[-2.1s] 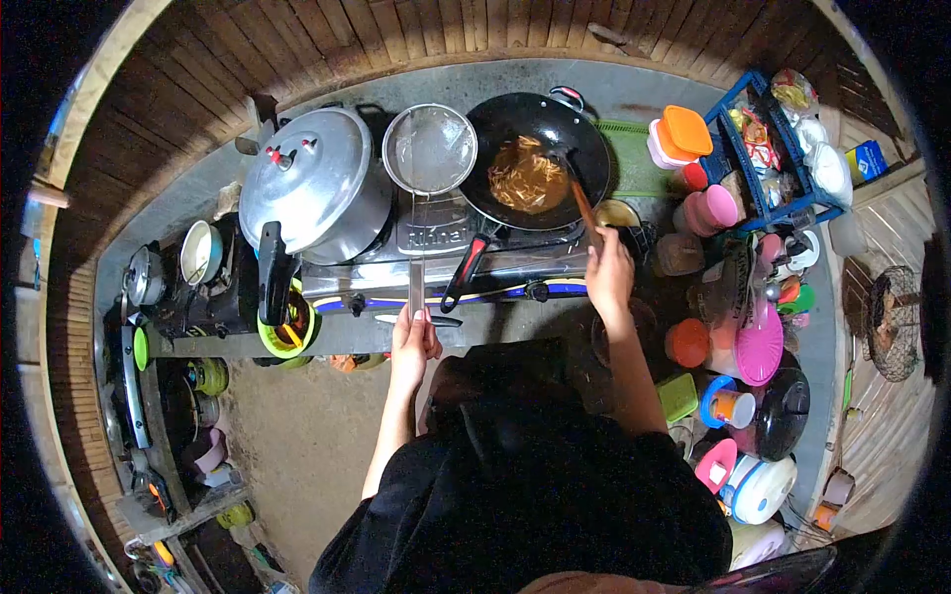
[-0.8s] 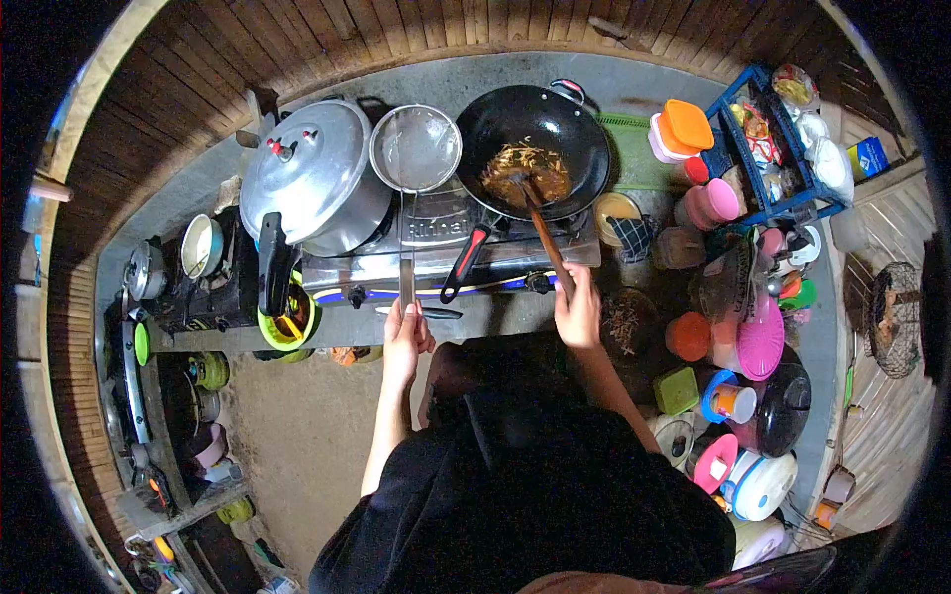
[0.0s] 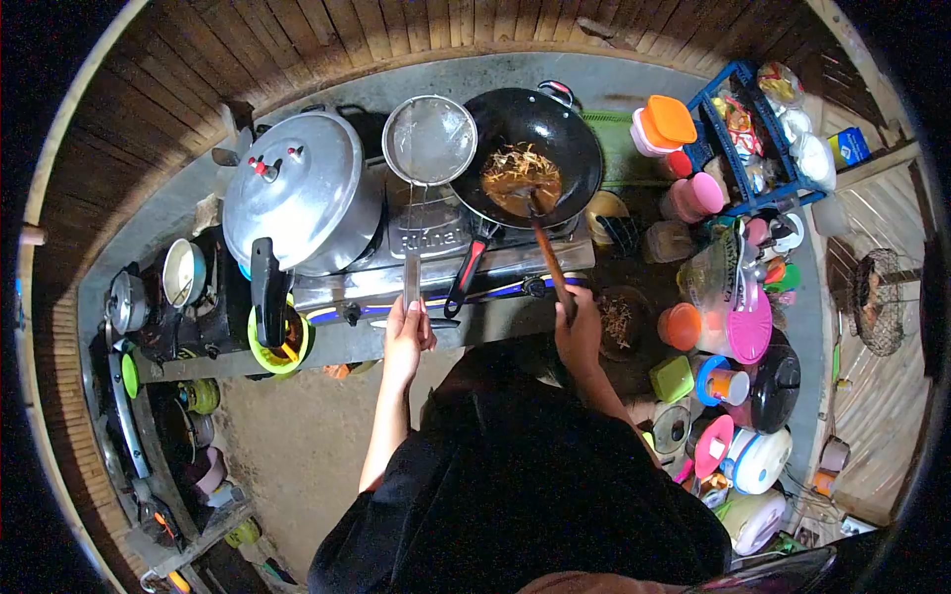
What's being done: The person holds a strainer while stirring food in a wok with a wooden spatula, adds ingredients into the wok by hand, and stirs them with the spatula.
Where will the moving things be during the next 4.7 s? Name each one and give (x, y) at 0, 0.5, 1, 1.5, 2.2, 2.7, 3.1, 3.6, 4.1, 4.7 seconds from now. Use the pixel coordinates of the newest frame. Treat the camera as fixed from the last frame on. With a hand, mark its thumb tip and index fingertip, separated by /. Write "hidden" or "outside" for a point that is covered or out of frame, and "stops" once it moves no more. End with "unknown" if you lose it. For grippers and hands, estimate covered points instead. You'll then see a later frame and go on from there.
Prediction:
metal mesh strainer: (429, 146) (417, 120) (428, 120) (424, 113) (419, 109) (431, 121) (436, 129) (431, 127) (420, 120) (425, 121)
wooden-handled spatula: (544, 247) (560, 211) (532, 216) (558, 231) (564, 220) (528, 237) (558, 221) (518, 224) (569, 226) (564, 197)
left hand: (415, 296)/(423, 305) (401, 259)/(407, 265) (401, 254)/(407, 265) (391, 251)/(398, 258) (383, 253)/(391, 261) (391, 265)/(398, 271) (395, 270)/(402, 277) (395, 266)/(400, 274) (397, 263)/(404, 271) (415, 273)/(423, 281)
right hand: (562, 300)/(570, 284) (568, 256)/(579, 241) (545, 263)/(553, 245) (568, 284)/(584, 267) (563, 267)/(577, 252) (540, 296)/(552, 277) (558, 276)/(571, 254) (530, 283)/(542, 266) (577, 284)/(590, 268) (574, 233)/(581, 218)

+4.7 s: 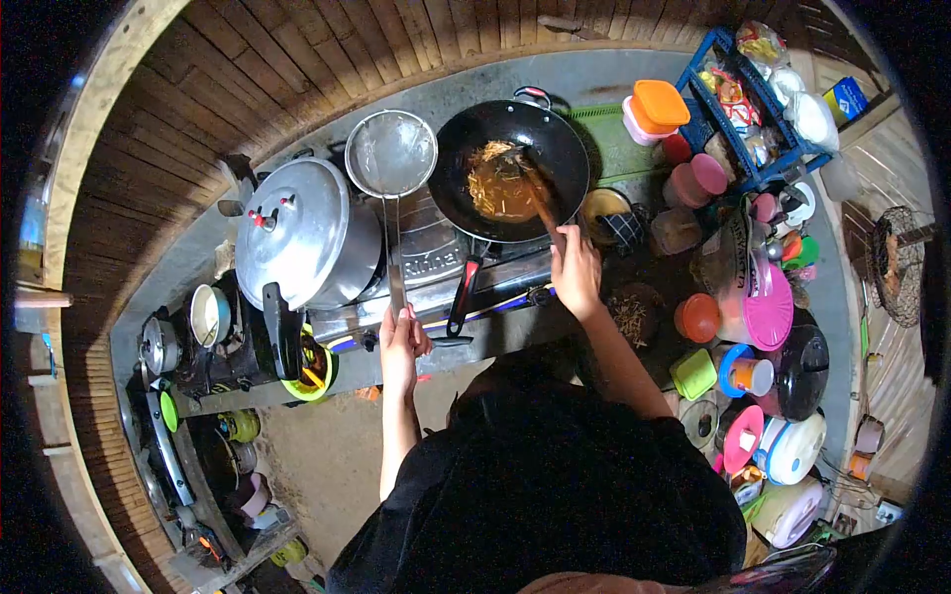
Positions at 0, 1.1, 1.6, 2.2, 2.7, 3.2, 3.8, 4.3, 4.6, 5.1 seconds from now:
metal mesh strainer: (391, 159) (407, 170) (390, 166) (392, 147) (406, 151) (390, 148) (394, 156) (416, 148) (398, 158) (396, 165)
wooden-handled spatula: (544, 208) (578, 222) (563, 226) (522, 267) (506, 225) (527, 261) (501, 236) (548, 266) (521, 242) (567, 220)
left hand: (403, 304)/(412, 310) (420, 318)/(428, 322) (404, 311)/(413, 316) (385, 285)/(391, 292) (387, 284)/(394, 290) (378, 280)/(383, 286) (382, 291)/(387, 297) (402, 291)/(408, 296) (398, 303)/(406, 310) (403, 317)/(411, 321)
right hand: (559, 242)/(563, 226) (598, 270)/(604, 254) (584, 282)/(590, 266) (539, 329)/(549, 312) (516, 266)/(525, 252) (533, 320)/(547, 306) (520, 293)/(533, 274) (568, 336)/(577, 319) (546, 297)/(552, 280) (585, 269)/(593, 252)

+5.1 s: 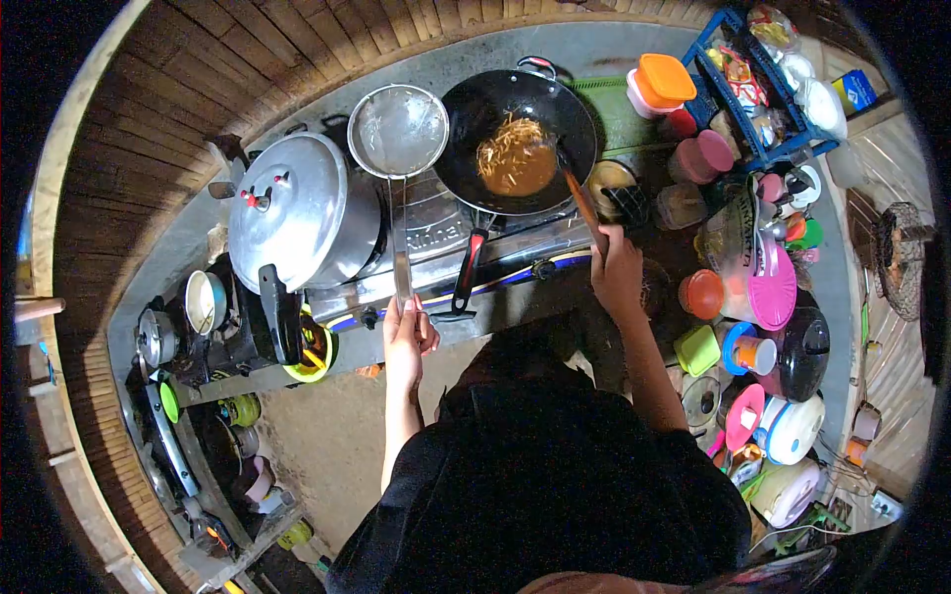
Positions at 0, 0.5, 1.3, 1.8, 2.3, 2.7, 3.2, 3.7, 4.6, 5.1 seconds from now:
metal mesh strainer: (398, 137) (410, 122) (391, 120) (381, 122) (391, 114) (386, 124) (411, 106) (404, 114) (404, 111) (369, 129)
wooden-handled spatula: (578, 193) (525, 217) (525, 235) (548, 196) (506, 219) (518, 184) (561, 232) (521, 201) (529, 197) (524, 205)
left hand: (409, 296)/(417, 300) (412, 287)/(420, 291) (389, 274)/(396, 280) (376, 276)/(383, 281) (381, 265)/(388, 271) (380, 274)/(387, 279) (400, 261)/(408, 266) (402, 272)/(410, 277) (398, 272)/(407, 276) (379, 286)/(387, 288)
right hand: (596, 244)/(604, 227) (549, 269)/(555, 252) (539, 296)/(552, 279) (554, 246)/(566, 228) (523, 276)/(531, 257) (526, 231)/(536, 215) (582, 296)/(592, 279) (540, 241)/(548, 224) (549, 240)/(560, 221) (547, 245)/(556, 226)

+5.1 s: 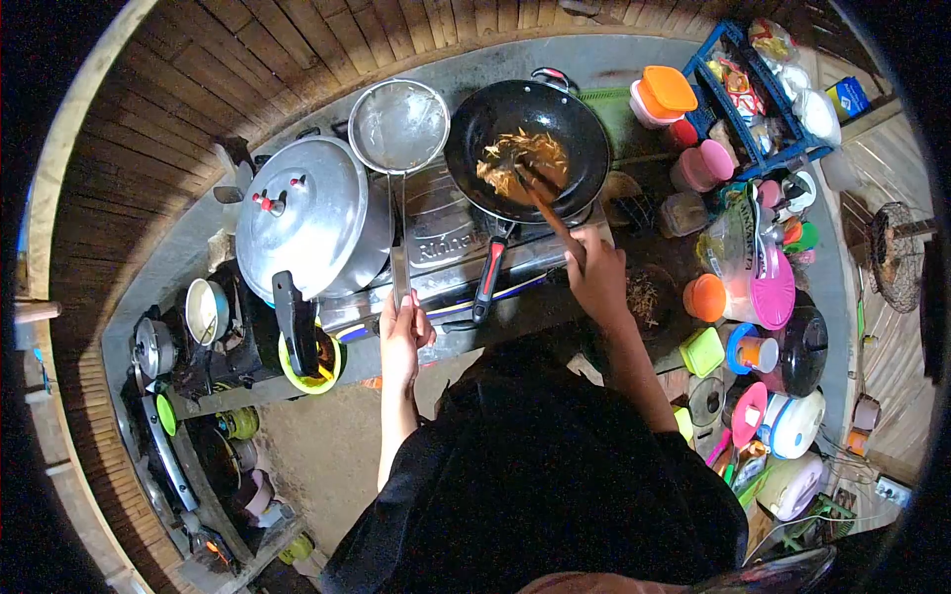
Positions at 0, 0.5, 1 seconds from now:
metal mesh strainer: (398, 132) (416, 121) (389, 134)
wooden-handled spatula: (548, 212) (577, 239) (550, 182)
right hand: (571, 252)/(579, 234) (608, 291)/(616, 270) (557, 219)/(571, 203)

